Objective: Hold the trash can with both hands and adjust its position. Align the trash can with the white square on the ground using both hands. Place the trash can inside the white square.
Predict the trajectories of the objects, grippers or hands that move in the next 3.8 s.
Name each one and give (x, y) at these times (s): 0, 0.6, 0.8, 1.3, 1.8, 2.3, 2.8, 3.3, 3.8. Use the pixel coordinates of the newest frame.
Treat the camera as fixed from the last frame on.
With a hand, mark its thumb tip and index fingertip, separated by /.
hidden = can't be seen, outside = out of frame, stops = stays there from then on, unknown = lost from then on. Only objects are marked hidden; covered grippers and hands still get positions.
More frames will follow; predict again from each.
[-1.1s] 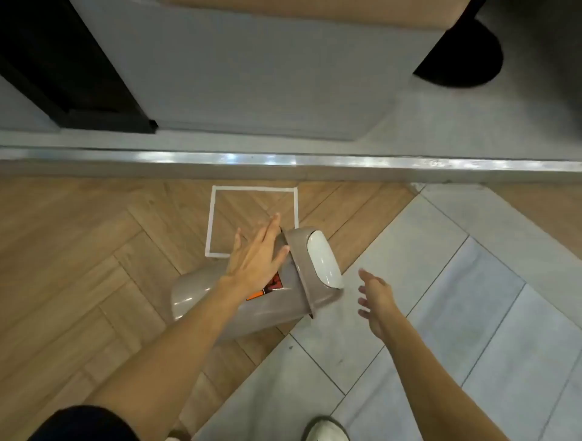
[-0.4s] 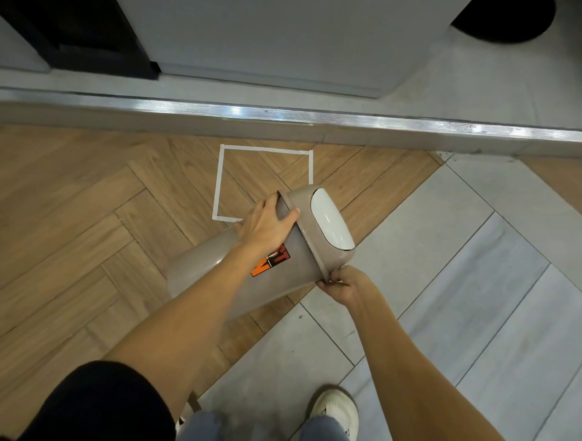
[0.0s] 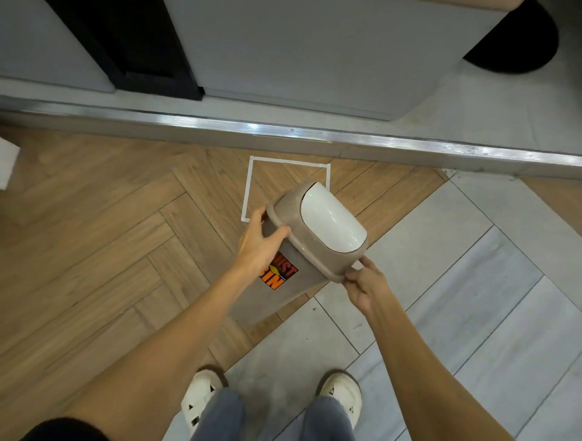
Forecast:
taupe trash can with white swing lid: (300, 247) (282, 244) (285, 256) (285, 262) (290, 252) (291, 190) (289, 155) (291, 147) (291, 146)
left hand: (291, 227)/(275, 207) (258, 297)/(238, 278) (260, 307)/(241, 285) (224, 267)/(214, 258) (257, 243)/(246, 238) (263, 172)/(255, 182) (263, 131)/(261, 151) (267, 118)/(259, 141) (257, 110)/(230, 113)
right hand: (348, 283)/(354, 259) (341, 274)/(335, 236) (341, 289)/(339, 249) (354, 254)/(355, 251) (328, 255)/(339, 252) (328, 184)/(327, 191) (324, 142)/(324, 159) (326, 133)/(324, 150) (331, 124)/(358, 128)

